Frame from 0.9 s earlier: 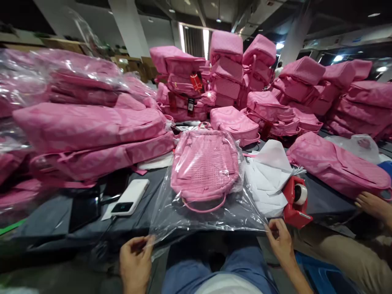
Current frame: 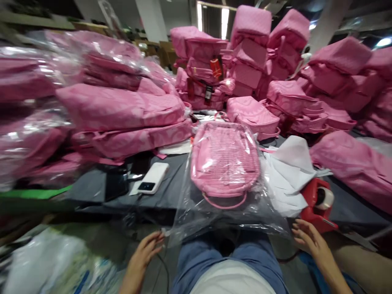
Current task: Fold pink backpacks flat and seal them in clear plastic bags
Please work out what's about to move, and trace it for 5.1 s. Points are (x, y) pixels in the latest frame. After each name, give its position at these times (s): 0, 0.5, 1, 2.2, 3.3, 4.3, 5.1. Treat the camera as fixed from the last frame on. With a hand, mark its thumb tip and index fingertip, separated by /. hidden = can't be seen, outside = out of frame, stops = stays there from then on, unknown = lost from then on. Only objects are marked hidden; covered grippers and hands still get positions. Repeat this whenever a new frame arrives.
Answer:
clear plastic bag: (225, 180) (233, 177) (227, 177) (228, 171) (228, 169) (221, 168) (226, 167)
left hand: (162, 239)/(165, 236) (180, 213)/(185, 215) (170, 206)/(171, 206) (176, 193)/(176, 192) (223, 192)/(214, 197) stops
right hand: (298, 227)/(296, 224) (279, 208)/(281, 214) (287, 207)/(284, 208) (283, 193)/(278, 195) (283, 192)/(279, 193) (334, 212)/(332, 220) (237, 191)/(245, 193)

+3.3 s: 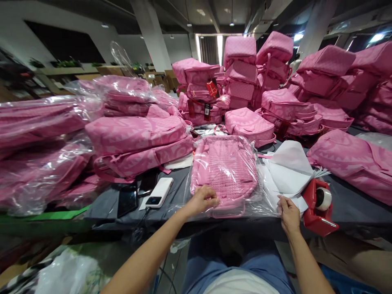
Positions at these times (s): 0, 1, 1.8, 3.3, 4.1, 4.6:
clear plastic bag: (225, 178) (220, 177) (213, 178) (219, 179) (222, 178) (212, 178)
left hand: (220, 201)/(213, 207) (221, 202)/(213, 207) (219, 201)/(213, 204) (198, 198)/(196, 199) stops
right hand: (280, 196)/(278, 198) (332, 211)/(333, 221) (233, 199)/(240, 200) (340, 218)/(337, 229) (324, 231)/(331, 245) (202, 202)/(209, 200)

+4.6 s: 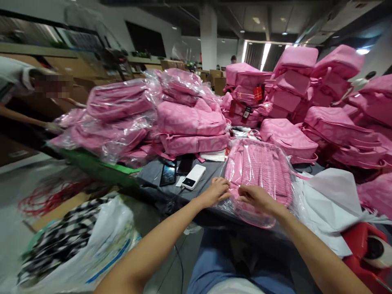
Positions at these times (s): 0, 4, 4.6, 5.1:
clear plastic bag: (258, 182) (148, 82) stops
pink backpack: (191, 120) (257, 204) (260, 188) (258, 192)
left hand: (232, 195)/(229, 196) (227, 188)/(218, 176) (234, 145)/(229, 147) (239, 140)/(232, 147)
right hand: (238, 201)/(244, 201) (295, 202)/(297, 215) (246, 161)/(239, 151) (245, 183)/(241, 186)

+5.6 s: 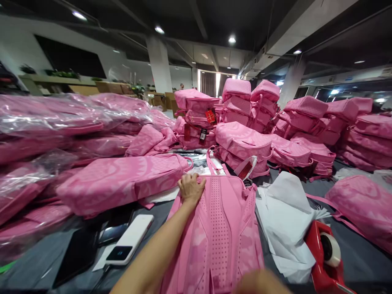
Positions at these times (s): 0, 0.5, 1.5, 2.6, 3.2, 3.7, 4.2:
pink backpack: (214, 237) (214, 226) (212, 239) (210, 224) (220, 242) (219, 253) (224, 232)
left hand: (202, 178)/(197, 177) (245, 186)/(250, 178) (235, 276)/(241, 269) (202, 182)/(193, 177) (202, 202)/(203, 191) (203, 195)/(200, 192) (222, 200)/(213, 185)
right hand: (242, 262)/(237, 258) (248, 180)/(251, 181) (243, 181)/(241, 176) (224, 174)/(224, 171) (233, 201)/(228, 194) (224, 194)/(221, 187) (228, 183)/(224, 178)

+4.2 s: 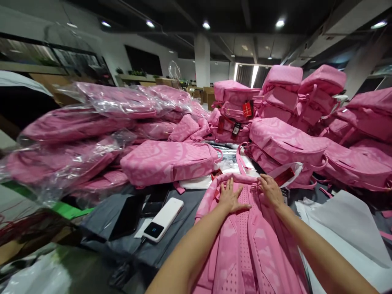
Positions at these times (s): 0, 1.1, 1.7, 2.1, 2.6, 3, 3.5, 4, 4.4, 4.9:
pink backpack: (248, 241) (247, 232) (247, 235) (246, 234) (246, 271) (247, 244) (236, 208) (236, 209) (237, 231) (236, 208)
left hand: (251, 205)/(241, 184) (255, 217)/(252, 218) (248, 244)/(249, 243) (242, 235)/(248, 224) (241, 264)/(243, 233) (254, 237)/(246, 210) (238, 219)/(239, 208) (243, 226)/(245, 209) (253, 236)/(246, 208) (244, 225)/(245, 210)
right hand: (259, 187)/(254, 180) (244, 206)/(245, 194) (243, 285)/(242, 280) outside/(239, 293) (255, 213)/(253, 201) (247, 188)/(247, 189) (227, 168)/(230, 169) (237, 147)/(237, 152) (255, 172)/(252, 172) (233, 150)/(233, 150)

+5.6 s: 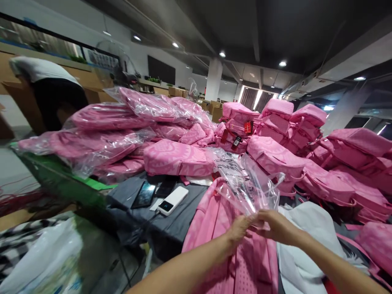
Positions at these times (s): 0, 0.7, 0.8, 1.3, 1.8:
clear plastic bag: (245, 184) (224, 203) (226, 202) (228, 211) (229, 203)
left hand: (255, 214)/(257, 223) (218, 249)/(210, 251) (218, 250)/(210, 249) (202, 241)/(194, 255) (188, 252)/(187, 235)
right hand: (256, 227)/(258, 229) (232, 259)/(231, 262) (222, 260)/(224, 255) (221, 226)/(227, 226) (232, 197)/(237, 205)

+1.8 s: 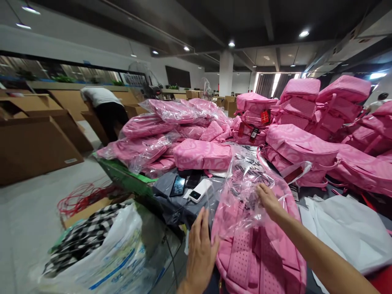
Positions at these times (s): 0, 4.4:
clear plastic bag: (248, 189) (253, 222)
left hand: (216, 229)/(213, 216) (217, 244)/(221, 267)
right hand: (252, 184)/(257, 192) outside

